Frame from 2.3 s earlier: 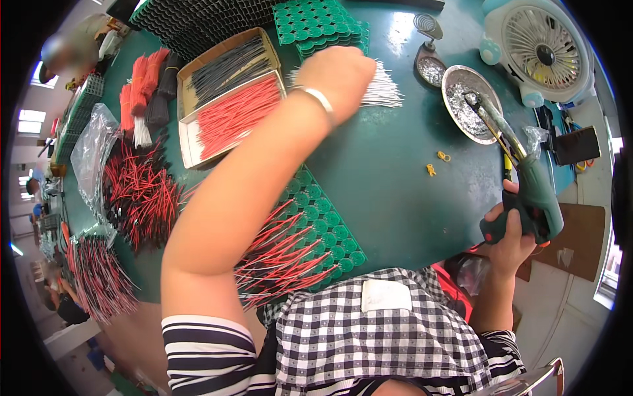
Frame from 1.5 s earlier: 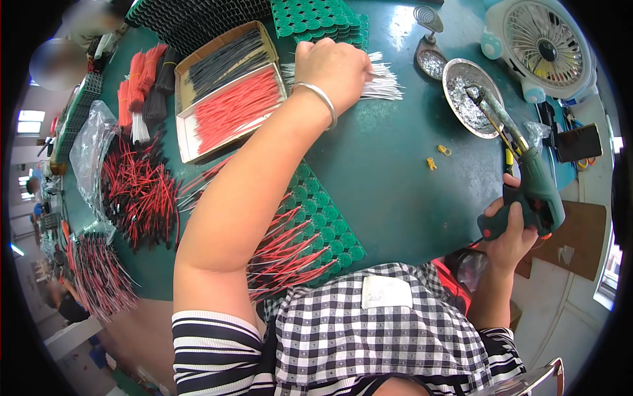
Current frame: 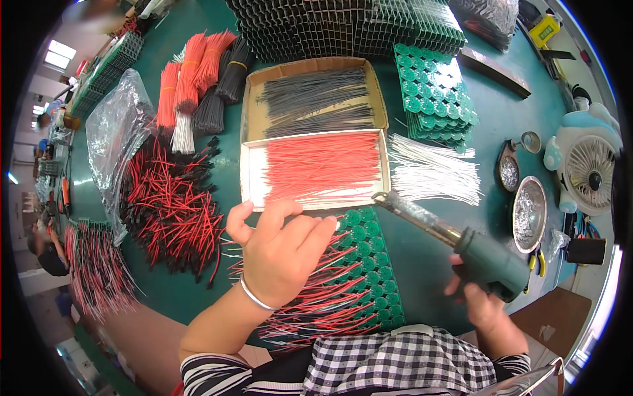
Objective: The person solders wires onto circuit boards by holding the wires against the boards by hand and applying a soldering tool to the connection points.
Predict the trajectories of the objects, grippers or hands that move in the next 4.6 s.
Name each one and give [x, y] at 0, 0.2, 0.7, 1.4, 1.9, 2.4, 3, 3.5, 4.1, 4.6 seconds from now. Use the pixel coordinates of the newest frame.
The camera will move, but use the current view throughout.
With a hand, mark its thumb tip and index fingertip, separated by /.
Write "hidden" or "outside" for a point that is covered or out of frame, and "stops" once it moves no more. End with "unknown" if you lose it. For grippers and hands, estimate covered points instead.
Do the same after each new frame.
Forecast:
green soldering gun: [469, 245] [442, 268] [430, 266] [445, 260] [447, 270] [428, 277] [451, 265] [439, 286] [425, 288] [442, 286]
small bunch of white wires: [249, 238] [247, 233] [245, 225] [244, 225] [245, 243] [252, 248] [252, 247] [252, 263] [253, 262] [256, 266]
left hand: [319, 231]/[327, 225] [331, 238]/[338, 231] [330, 237]/[338, 229] [330, 236]/[338, 230] [333, 249]/[340, 244] [335, 250]/[340, 245] [337, 249]/[342, 244] [338, 264]/[345, 258] stops
right hand: [460, 288]/[455, 262] [437, 300]/[431, 286] [431, 300]/[427, 279] [437, 298]/[435, 283] [444, 311]/[447, 277] [435, 309]/[429, 285] [441, 306]/[442, 285] [438, 319]/[437, 299] [436, 317]/[430, 304] [435, 319]/[434, 306]

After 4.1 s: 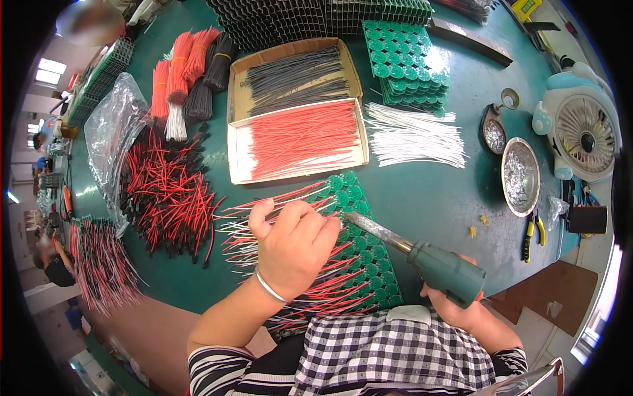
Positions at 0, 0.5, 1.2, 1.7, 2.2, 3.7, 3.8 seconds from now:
green soldering gun: [419, 253] [436, 249] [426, 266] [423, 265] [442, 266] [446, 274] [446, 275]
small bunch of white wires: [246, 232] [249, 236] [255, 247] [255, 248] [256, 249] [264, 266] [264, 266]
left hand: [328, 229]/[333, 224] [326, 228]/[333, 223] [335, 241]/[339, 235] [335, 239]/[340, 235] [334, 239]/[339, 235] [338, 255]/[344, 251] [338, 255]/[344, 251]
right hand: [434, 285]/[425, 270] [432, 285]/[429, 271] [435, 295]/[428, 278] [435, 295]/[429, 281] [439, 296]/[436, 286] [436, 310]/[435, 299] [435, 311]/[434, 300]

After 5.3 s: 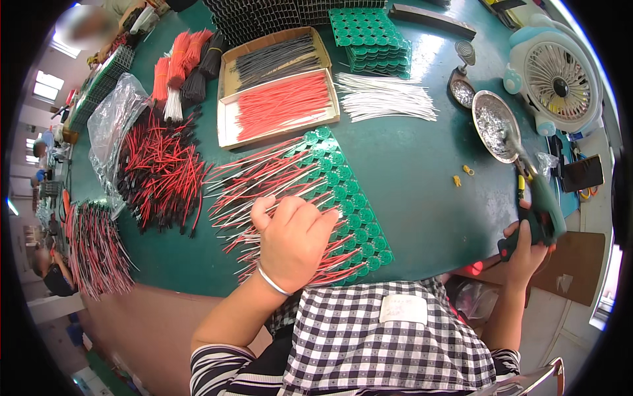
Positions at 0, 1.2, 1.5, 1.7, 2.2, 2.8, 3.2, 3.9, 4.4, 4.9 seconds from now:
green soldering gun: [537, 184] [424, 268] [452, 260] [456, 264] [432, 277] [432, 274] [459, 271] [433, 286] [437, 285] [451, 293]
small bunch of white wires: [253, 236] [260, 245] [259, 247] [260, 248] [266, 258] [265, 258] [265, 257] [271, 267] [269, 268] [271, 272]
left hand: [327, 221]/[332, 216] [334, 235]/[339, 233] [333, 237]/[338, 230] [333, 237]/[341, 231] [337, 250]/[346, 245] [338, 249]/[345, 244] [337, 249]/[346, 244] [340, 262]/[351, 258] [340, 262]/[350, 257] [340, 269]/[352, 265]
right hand: [525, 225]/[534, 204] [426, 290]/[420, 279] [437, 288]/[432, 282] [440, 291]/[436, 286] [431, 302]/[428, 288] [432, 298]/[426, 286] [445, 298]/[441, 289] [437, 305]/[431, 296] [434, 310]/[432, 296] [446, 313]/[441, 302]

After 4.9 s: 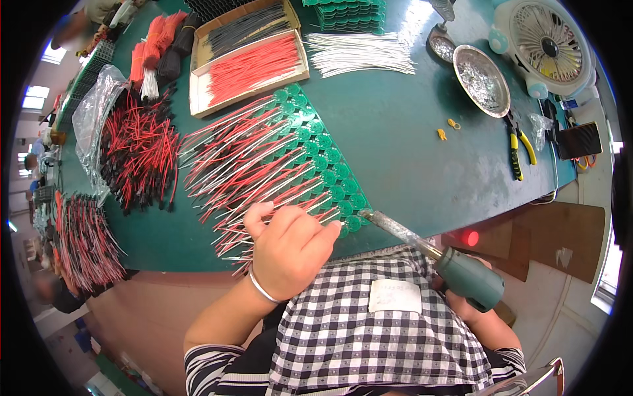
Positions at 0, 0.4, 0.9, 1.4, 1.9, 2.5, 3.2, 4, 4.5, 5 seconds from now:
green soldering gun: [446, 260] [432, 264] [426, 265] [449, 257] [441, 261] [433, 262] [436, 259] [562, 114] [596, 149] hidden
small bunch of white wires: [247, 240] [256, 245] [256, 246] [256, 244] [266, 237] [266, 239] [266, 239] hidden hidden hidden
left hand: [321, 234]/[333, 229] [326, 240]/[338, 236] [327, 241]/[339, 235] [328, 240]/[338, 235] [339, 233]/[349, 227] [338, 233]/[349, 228] [339, 232]/[349, 226] [345, 230]/[348, 222] [200, 135]/[196, 138] [197, 118]/[188, 127]
right hand: [442, 284]/[435, 271] [434, 289]/[430, 279] [431, 295]/[428, 278] [444, 281]/[439, 272] [441, 281]/[436, 278] [436, 285]/[432, 275] [437, 286]/[436, 277] [555, 149]/[556, 131] unknown

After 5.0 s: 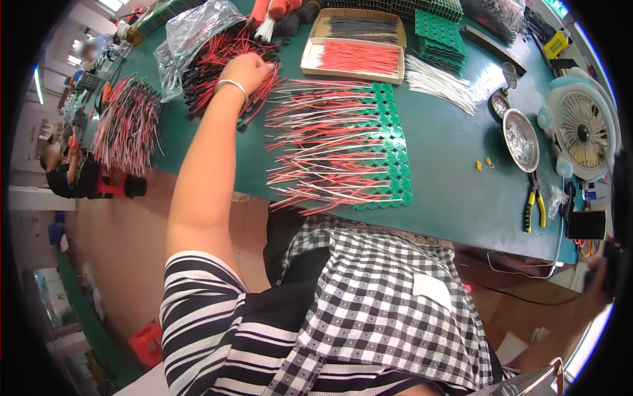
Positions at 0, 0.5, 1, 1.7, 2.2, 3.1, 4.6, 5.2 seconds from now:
green soldering gun: hidden [561, 175] [547, 165] [494, 166] [501, 158] [466, 194] [490, 187] [491, 185]
small bunch of red and black connector wires: [269, 69] [277, 96] [238, 72] [361, 145] [372, 131] [376, 130] [371, 113] [369, 117]
left hand: [270, 69]/[257, 74] [283, 90]/[271, 91] [238, 34]/[244, 40] [357, 152]/[375, 132] [373, 133]/[378, 128] [364, 144]/[377, 130] [357, 120]/[370, 101] [365, 130]/[373, 106]
right hand: [596, 249]/[600, 232] [558, 215]/[556, 197] [544, 207]/[539, 185] [508, 196]/[498, 177] [523, 196]/[512, 174] [476, 219]/[469, 205] [491, 218]/[484, 197] [491, 213]/[485, 196]

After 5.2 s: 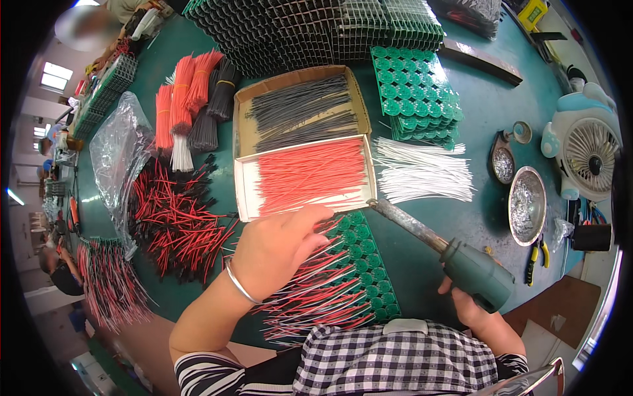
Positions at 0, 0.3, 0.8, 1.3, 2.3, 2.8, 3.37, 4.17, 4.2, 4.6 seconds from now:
green soldering gun: [453, 252] [451, 258] [435, 262] [430, 257] [450, 255] [455, 256] [491, 244] [496, 244] [498, 247] [449, 277]
small bunch of red and black connector wires: [323, 226] [331, 235] [338, 233] [339, 233] [340, 235] [326, 227] [363, 243] [372, 235] [368, 236] [346, 238]
left hand: [322, 239]/[324, 215] [332, 240]/[331, 230] [333, 242]/[336, 234] [333, 241]/[338, 233] [334, 239]/[337, 231] [317, 235]/[322, 217] [352, 246]/[368, 230] [359, 240]/[364, 231] [350, 241]/[358, 231] [334, 252]/[346, 241]
right hand: [448, 282]/[444, 267] [448, 286]/[444, 273] [437, 294]/[435, 274] [436, 289]/[432, 269] [444, 287]/[440, 272] [448, 291]/[447, 272] [480, 289]/[476, 253] [483, 288]/[478, 253] [484, 290]/[480, 254] [445, 308]/[441, 289]

